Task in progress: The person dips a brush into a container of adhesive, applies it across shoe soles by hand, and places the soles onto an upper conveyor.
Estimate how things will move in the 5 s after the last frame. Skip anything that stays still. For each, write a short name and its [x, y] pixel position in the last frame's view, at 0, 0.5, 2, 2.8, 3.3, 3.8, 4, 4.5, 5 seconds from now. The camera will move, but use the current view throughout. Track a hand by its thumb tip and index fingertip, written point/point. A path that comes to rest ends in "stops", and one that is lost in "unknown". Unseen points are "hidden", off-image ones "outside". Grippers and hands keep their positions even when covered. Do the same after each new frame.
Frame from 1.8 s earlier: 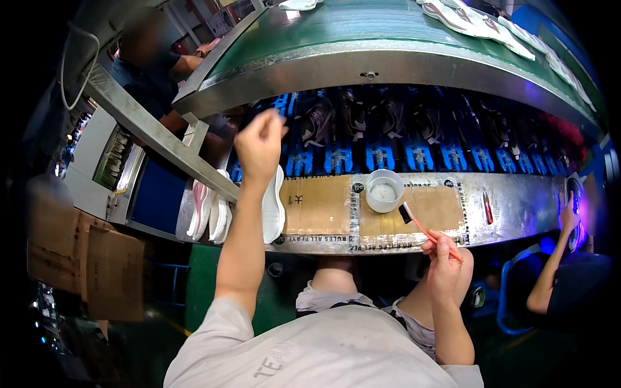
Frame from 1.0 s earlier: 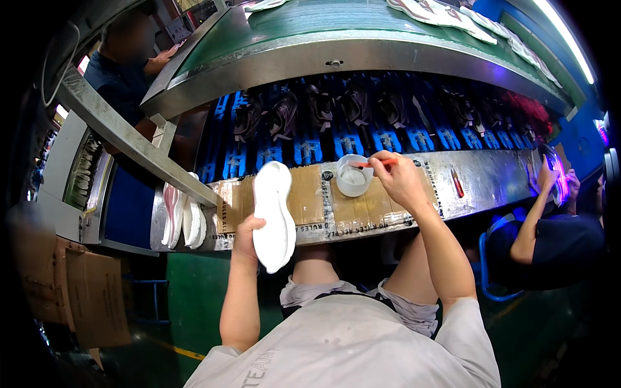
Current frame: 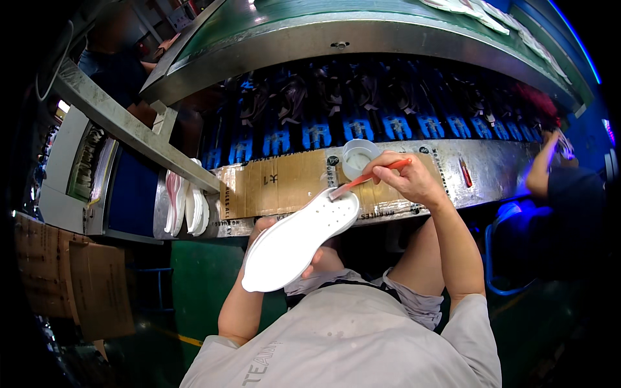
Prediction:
orange-handled brush: [367, 178] [353, 204] [412, 163] [420, 174] [359, 179] [235, 192] [226, 196] [226, 203] [260, 192]
white and pink shoe sole: [299, 240] [301, 194] [264, 196] outside stops
white and pink shoe sole: [175, 203] [175, 203] [175, 203] [175, 203] [175, 203] [185, 202] [184, 206] [198, 226] [230, 208]
left hand: [271, 219]/[324, 227] [278, 203]/[304, 181] [257, 216]/[261, 204] [201, 37]/[220, 34] [158, 214]/[147, 214] [185, 194]/[186, 198] [192, 200]/[194, 197] [213, 231]/[208, 222] [239, 210]/[232, 202]
right hand: [374, 174]/[367, 176] [363, 203]/[355, 201] [419, 171]/[413, 162] [423, 180]/[418, 175] [360, 192]/[351, 189] [224, 209]/[233, 196] [211, 214]/[224, 197] [224, 237]/[225, 213] [252, 225]/[255, 196]

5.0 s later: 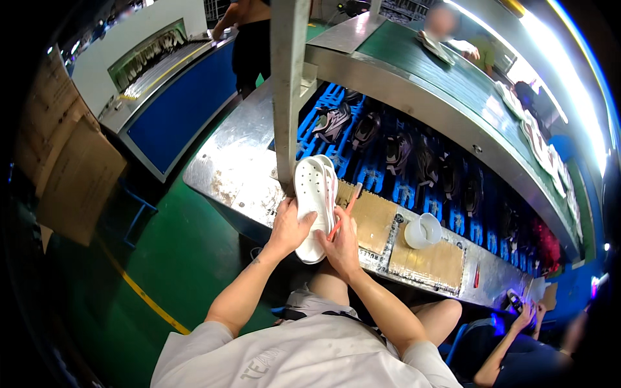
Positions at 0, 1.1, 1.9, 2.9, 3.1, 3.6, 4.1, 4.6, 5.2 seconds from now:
orange-handled brush: [345, 211] [426, 234] [438, 235] [434, 256] [434, 259] [432, 283] [459, 269] [466, 269] [442, 270]
white and pink shoe sole: hidden [347, 214] [375, 208] [389, 201] [387, 197] [382, 241] [384, 234] [471, 161] [469, 61]
white and pink shoe sole: hidden [374, 202] [374, 202] [374, 202] [374, 202] [374, 202] [374, 202] [374, 202] [331, 197]
white and pink shoe sole: [312, 209] [316, 196] stops
left hand: [314, 214]/[308, 201] [347, 207]/[360, 209] [371, 240]/[379, 210] [394, 247]/[395, 207] [397, 257]/[402, 209] [405, 251]/[412, 207] [395, 238]/[403, 215] [471, 143]/[487, 172] [328, 189]/[317, 174]
right hand: [318, 235]/[338, 212] [422, 241]/[424, 233] [444, 234]/[439, 234] [439, 260]/[435, 253] [438, 263]/[433, 259] [441, 286]/[431, 281] [476, 265]/[454, 264] [474, 280]/[468, 270] [452, 277]/[446, 270]

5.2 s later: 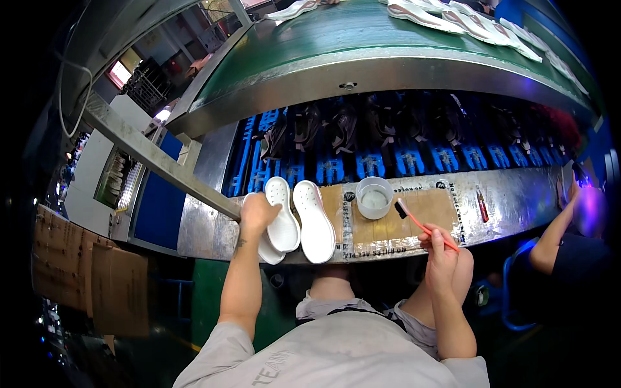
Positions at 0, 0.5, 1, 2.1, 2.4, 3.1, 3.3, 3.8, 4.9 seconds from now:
orange-handled brush: [423, 227] [387, 190] [398, 189] [358, 254] [354, 253] [387, 215] [412, 221] [402, 238] [383, 192]
white and pink shoe sole: [281, 213] [269, 211] [301, 256] [286, 209] [273, 202] [289, 232] [295, 212] [282, 23] hidden
left hand: [277, 208]/[264, 200] [259, 211]/[268, 201] [279, 242]/[315, 234] [267, 216]/[285, 188] [272, 225]/[266, 180] [275, 237]/[291, 217] [274, 207]/[290, 181] [219, 71]/[227, 68] [247, 232]/[279, 219]
right hand: [438, 230]/[429, 224] [389, 187]/[391, 190] [401, 188]/[396, 186] [365, 255]/[359, 252] [358, 246]/[350, 255] [407, 212]/[390, 212] [430, 221]/[416, 219] [417, 237]/[405, 236] [386, 190]/[384, 188]

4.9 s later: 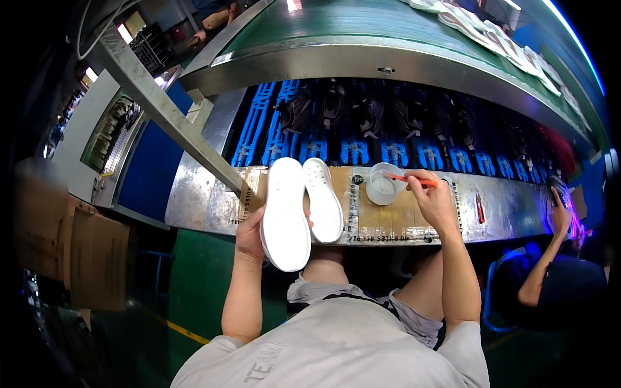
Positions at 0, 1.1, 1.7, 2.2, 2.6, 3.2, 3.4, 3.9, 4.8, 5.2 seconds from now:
orange-handled brush: [408, 179] [373, 229] [362, 219] [398, 195] [428, 208] [425, 227] [417, 216] [407, 179] [370, 192] [378, 213]
white and pink shoe sole: [286, 213] [309, 190] [296, 178] [267, 205] [297, 161] outside outside hidden hidden hidden
white and pink shoe sole: [323, 200] [323, 200] [323, 200] [323, 200] [323, 200] [323, 200] [320, 197] [316, 203] [320, 193] [292, 174]
left hand: [260, 206]/[294, 196] [288, 191]/[315, 171] [314, 224]/[288, 163] [255, 210]/[260, 194] [254, 165]/[281, 136] [294, 109]/[288, 103] [306, 204]/[287, 190] [297, 204]/[318, 199] [314, 227]/[333, 192] [308, 215]/[311, 176]
right hand: [411, 178]/[408, 176] [380, 228]/[373, 224] [375, 207]/[356, 219] [415, 191]/[399, 190] [442, 210]/[431, 207] [434, 228]/[424, 224] [424, 217]/[414, 214] [408, 175]/[408, 177] [378, 197]/[372, 190] [384, 217]/[379, 212]

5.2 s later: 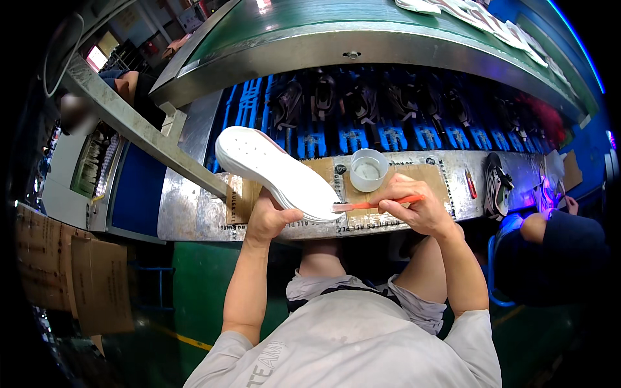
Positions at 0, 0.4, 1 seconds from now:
orange-handled brush: [374, 205] [370, 213] [367, 249]
white and pink shoe sole: [278, 175] [305, 227] [302, 199]
left hand: [301, 214]/[301, 173] [332, 210]/[299, 163] [314, 179]/[296, 159]
right hand: [380, 208]/[375, 203] [379, 209]/[369, 210] [374, 242]/[358, 249]

